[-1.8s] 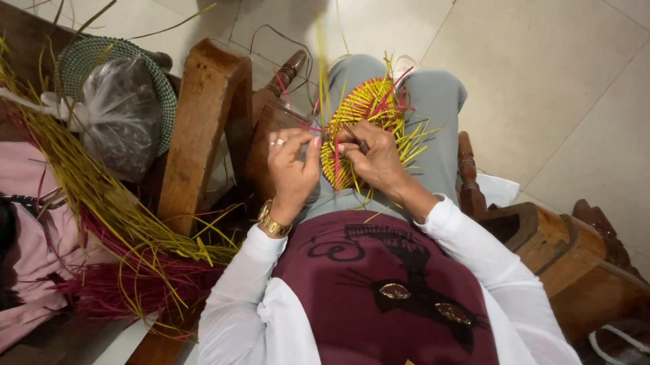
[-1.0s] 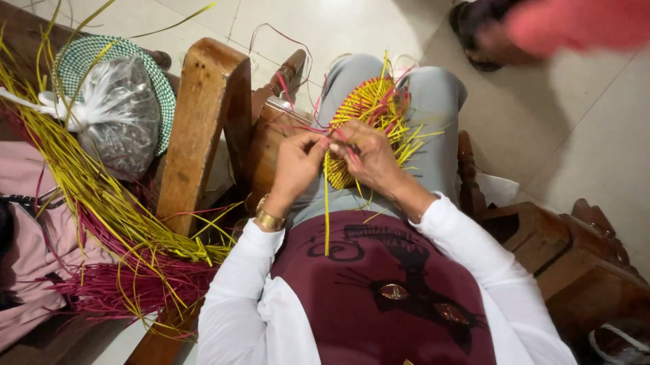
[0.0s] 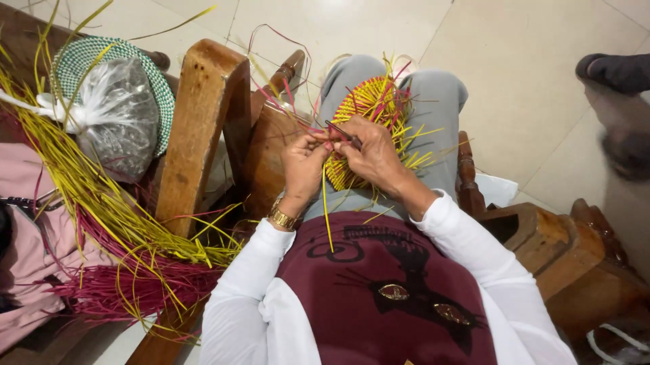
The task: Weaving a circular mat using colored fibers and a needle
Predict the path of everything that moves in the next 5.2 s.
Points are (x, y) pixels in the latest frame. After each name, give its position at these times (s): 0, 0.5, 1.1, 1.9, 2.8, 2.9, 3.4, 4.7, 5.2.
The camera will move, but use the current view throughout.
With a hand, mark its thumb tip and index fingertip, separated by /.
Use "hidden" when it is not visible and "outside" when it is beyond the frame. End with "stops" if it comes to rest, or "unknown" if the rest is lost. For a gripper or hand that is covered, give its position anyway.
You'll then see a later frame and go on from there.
needle tool with dark handle: (347, 137) (343, 131) (343, 121) (337, 140) (347, 123) (348, 121) (353, 111) (403, 134) (397, 132)
left hand: (332, 143)/(329, 136) (331, 143)/(329, 135) (335, 141)/(328, 132) (337, 146)/(318, 131) (329, 139)/(332, 139) (324, 137)/(331, 140) (326, 143)/(333, 141) (330, 131)/(330, 145) (329, 130)/(329, 143)
right hand: (334, 145)/(331, 137) (335, 141)/(330, 135) (339, 145)/(333, 140) (334, 148)/(336, 147) (335, 183)/(332, 181) (341, 172)/(335, 167) (336, 126)/(341, 126) (377, 129)/(358, 129) (373, 128)/(350, 129)

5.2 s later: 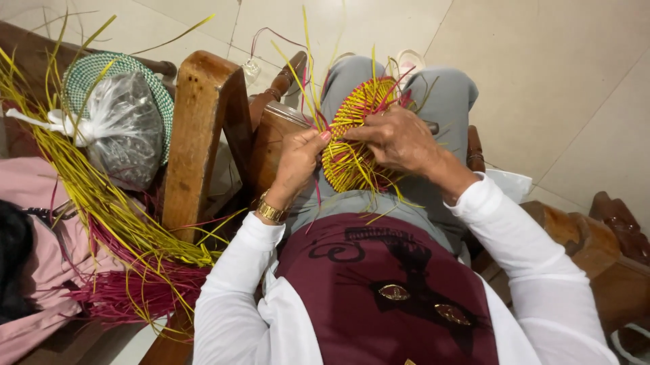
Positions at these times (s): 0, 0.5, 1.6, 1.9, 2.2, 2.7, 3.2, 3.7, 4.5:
needle tool with dark handle: (392, 133) (381, 131) (377, 137) (373, 140) (372, 141) (371, 140) (373, 140) (391, 143) (505, 152)
left hand: (325, 133)/(326, 146) (329, 137)/(326, 152) (273, 174)/(271, 169) (321, 148)/(322, 144) (322, 148)/(325, 142) (321, 151)/(321, 145) (323, 146)/(323, 140) (340, 154)/(330, 145) (337, 145)/(345, 150)
right hand: (367, 130)/(344, 132) (348, 140)/(349, 141) (347, 141)/(347, 137) (354, 145)/(350, 144) (354, 142)/(348, 143) (352, 142)/(345, 141) (352, 142)/(343, 138) (387, 143)/(352, 136) (486, 176)/(457, 142)

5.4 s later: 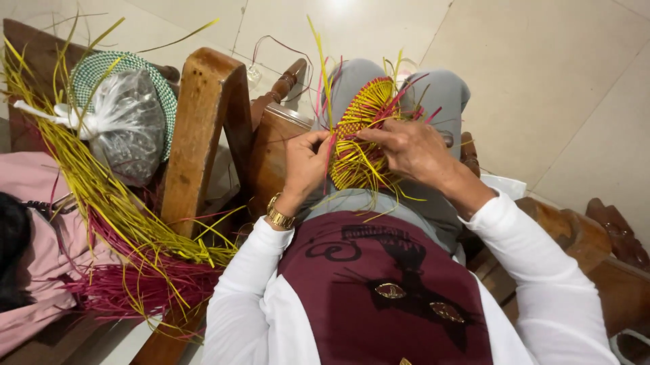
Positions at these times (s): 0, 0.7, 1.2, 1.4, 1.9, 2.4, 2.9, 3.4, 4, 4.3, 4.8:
needle tool with dark handle: (402, 138) (390, 130) (386, 133) (386, 134) (389, 135) (383, 138) (378, 139) (379, 136) stops
left hand: (334, 136)/(340, 137) (333, 136)/(339, 139) (338, 126)/(332, 129) (335, 122)/(332, 126) (334, 60)/(348, 56) (320, 147)/(321, 142) (315, 147)/(314, 151) (317, 142)/(315, 144) (318, 141)/(319, 139) stops
right hand: (385, 136)/(360, 131) (371, 133)/(351, 133) (363, 141)/(354, 135) (364, 141)/(356, 137) (364, 141)/(355, 137) (362, 140)/(349, 135) (360, 140)/(340, 134) (365, 134)/(338, 131) (370, 133)/(339, 130) stops

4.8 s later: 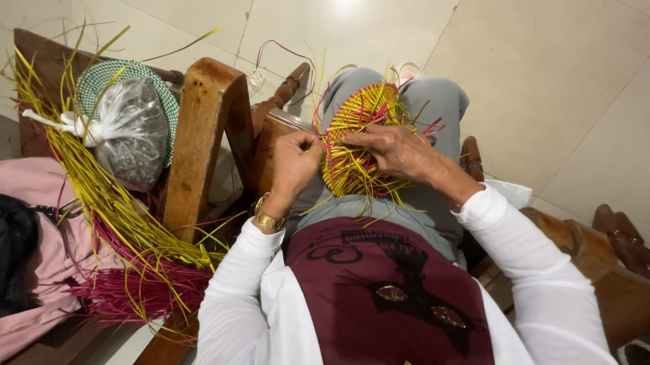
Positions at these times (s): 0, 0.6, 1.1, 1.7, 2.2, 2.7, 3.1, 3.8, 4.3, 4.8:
needle tool with dark handle: (382, 143) (382, 142) (388, 131) (386, 128) (395, 132) (400, 138) (392, 134) (380, 128) (368, 129) (369, 130)
left hand: (320, 147)/(322, 148) (324, 146)/(324, 150) (329, 139)/(333, 138) (331, 134)/(332, 141) (333, 136)/(338, 137) (336, 133)/(338, 138) (339, 135)/(338, 137) (342, 133)/(342, 128) (325, 142)/(326, 122) (336, 132)/(334, 133)
right hand: (372, 141)/(341, 138) (370, 141)/(343, 138) (364, 138)/(353, 128) (356, 140)/(356, 137) (371, 130)/(357, 124) (380, 137)/(355, 132) (381, 134)/(352, 127) (361, 132)/(360, 127) (359, 135)/(358, 129) (360, 136)/(361, 134)

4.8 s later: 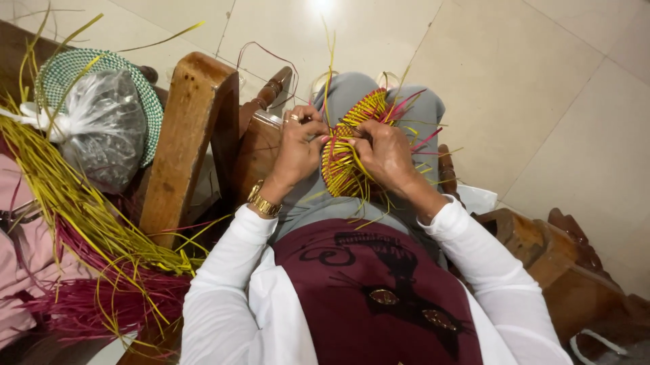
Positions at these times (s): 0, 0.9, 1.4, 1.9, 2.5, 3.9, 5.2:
needle tool with dark handle: (362, 135) (371, 135) (446, 142) (433, 130) (357, 162) (363, 152) hidden
left hand: (329, 136)/(328, 137) (334, 143)/(334, 130) (335, 141)/(337, 134) (334, 142)/(337, 139) (341, 146)/(347, 140) (340, 149)/(344, 143) (339, 149)/(344, 146)
right hand: (353, 140)/(354, 139) (365, 142)/(369, 145) (446, 155)/(446, 157) (405, 123)/(411, 124) (344, 154)/(341, 143) (346, 153)/(345, 148) (351, 160)/(348, 162)

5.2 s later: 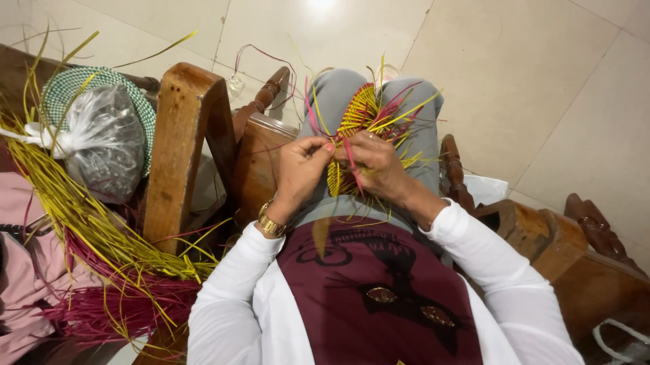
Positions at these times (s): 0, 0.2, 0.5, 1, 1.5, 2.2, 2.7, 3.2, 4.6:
needle tool with dark handle: hidden hidden hidden (353, 146) (352, 152) hidden hidden hidden (387, 139)
left hand: (330, 147)/(335, 144) (329, 149)/(334, 145) (325, 144)/(330, 140) (328, 148)/(333, 142) (328, 146)/(331, 144) (328, 145)/(331, 145) (335, 137)/(328, 145) (323, 140)/(327, 144) (321, 132)/(328, 139)
right hand: (340, 158)/(338, 160) (338, 142)/(338, 146) (333, 139)/(334, 140) (333, 146)/(334, 145) (334, 159)/(335, 153) (356, 207)/(353, 212) (345, 187)/(349, 182) (352, 163)/(347, 161) (366, 140)/(353, 136)

